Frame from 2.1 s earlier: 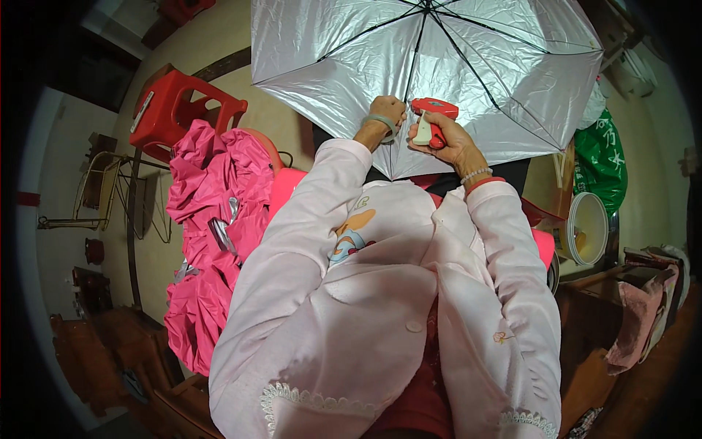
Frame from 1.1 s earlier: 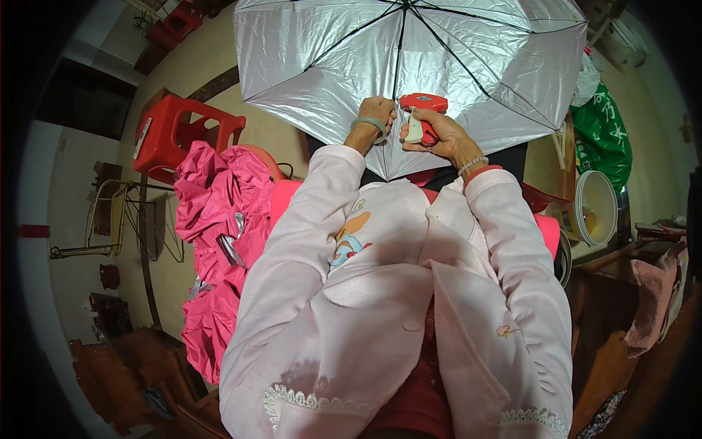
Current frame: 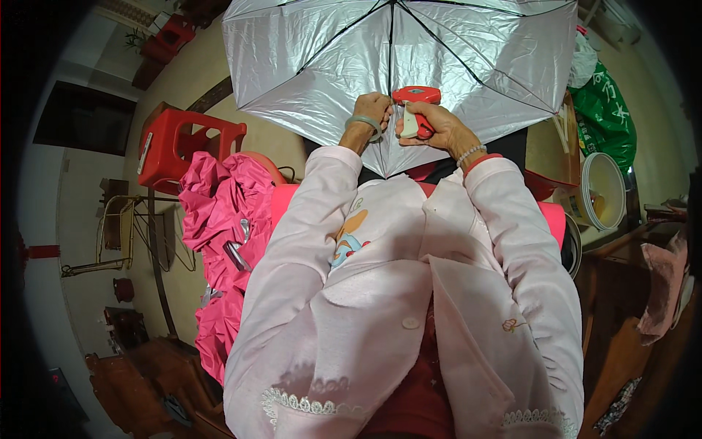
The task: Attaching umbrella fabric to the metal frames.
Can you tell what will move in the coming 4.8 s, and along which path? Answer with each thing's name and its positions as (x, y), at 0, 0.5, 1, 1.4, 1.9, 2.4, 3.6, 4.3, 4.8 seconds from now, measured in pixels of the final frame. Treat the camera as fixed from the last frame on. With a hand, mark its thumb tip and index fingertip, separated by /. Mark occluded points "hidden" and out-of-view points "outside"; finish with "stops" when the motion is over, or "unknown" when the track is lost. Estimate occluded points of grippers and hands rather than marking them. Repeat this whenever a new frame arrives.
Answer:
open silver-lined umbrella: (395, 22) (394, 14) (395, 13) (393, 13) (394, 11) (392, 9) (391, 12) (396, 9) (389, 9)
left hand: (389, 99)/(391, 106) (389, 100)/(395, 107) (392, 99)/(398, 106) (396, 98)/(396, 103) (405, 102)/(402, 103) (404, 97)/(403, 100) (404, 97)/(402, 103) (406, 98)/(406, 102) (400, 102)/(398, 105)

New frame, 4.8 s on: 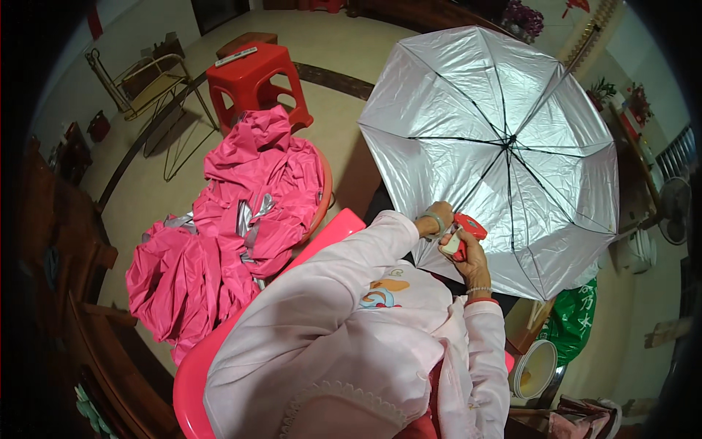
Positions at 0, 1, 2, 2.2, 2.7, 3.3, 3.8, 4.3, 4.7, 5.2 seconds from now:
open silver-lined umbrella: (500, 154) (506, 160) (514, 172) (514, 172) (508, 167) (506, 162) stops
red tagging gun with white trigger: (466, 230) (469, 229) (498, 224) (488, 224) (515, 227) (505, 241) (483, 229) (470, 224) (468, 228) (468, 233)
left hand: (448, 218)/(444, 218) (448, 216)/(444, 218) (420, 155)/(415, 152) (440, 186)/(433, 182) (442, 192)/(438, 189) (447, 209)/(442, 205) (448, 204)/(443, 204) (444, 210)/(446, 211) (445, 208)/(445, 211) (446, 217)/(442, 219)
right hand: (460, 230)/(454, 230) (458, 230)/(455, 231) (494, 239)/(501, 236) (485, 239)/(491, 235) (503, 235)/(507, 237) (497, 242)/(492, 241) (479, 227)/(471, 226) (460, 223)/(457, 223) (460, 227)/(455, 224) (466, 228)/(458, 226)

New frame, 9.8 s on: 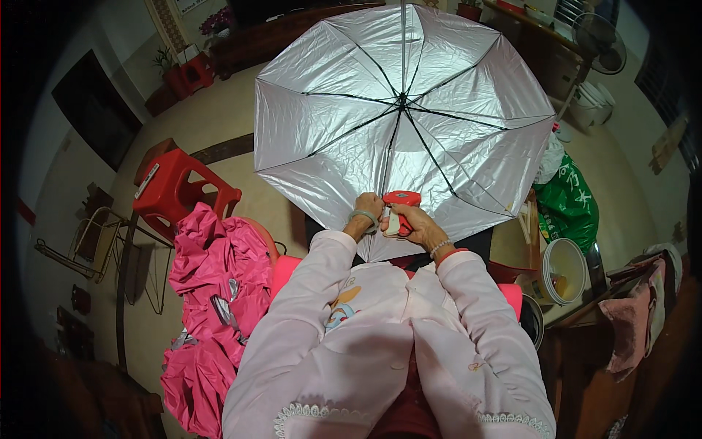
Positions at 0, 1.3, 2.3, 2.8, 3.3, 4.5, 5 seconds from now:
red tagging gun with white trigger: (400, 203) (402, 204) (402, 205) (402, 205) (402, 205) (411, 191) (418, 171)
right hand: (393, 204)/(386, 208) (394, 206)/(387, 209) (394, 205)/(386, 209) (395, 205)/(387, 208) (395, 209)/(388, 211) (403, 200)/(399, 200) (409, 184)/(406, 184)

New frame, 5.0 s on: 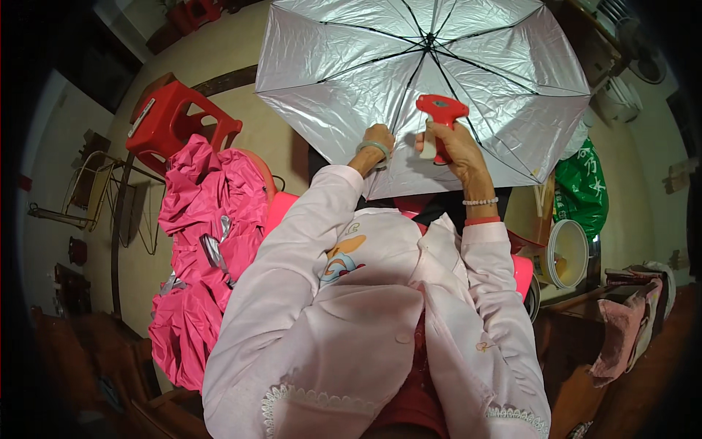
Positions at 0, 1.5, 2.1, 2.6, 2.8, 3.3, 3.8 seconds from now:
red tagging gun with white trigger: (441, 114) (466, 125) (462, 137) (454, 136) (438, 137) (433, 137) (415, 139)
left hand: (390, 139)/(387, 143) (378, 128)/(372, 126) (391, 138)/(387, 139) (399, 132)/(398, 135) (397, 130)/(397, 133) (396, 137)/(393, 132) (388, 135)/(387, 137)
right hand: (430, 127)/(426, 126) (457, 136)/(459, 137) (455, 139)/(450, 141) (446, 135)/(439, 139) (433, 138)/(428, 143) (426, 140)/(422, 143) (406, 143)/(402, 146)

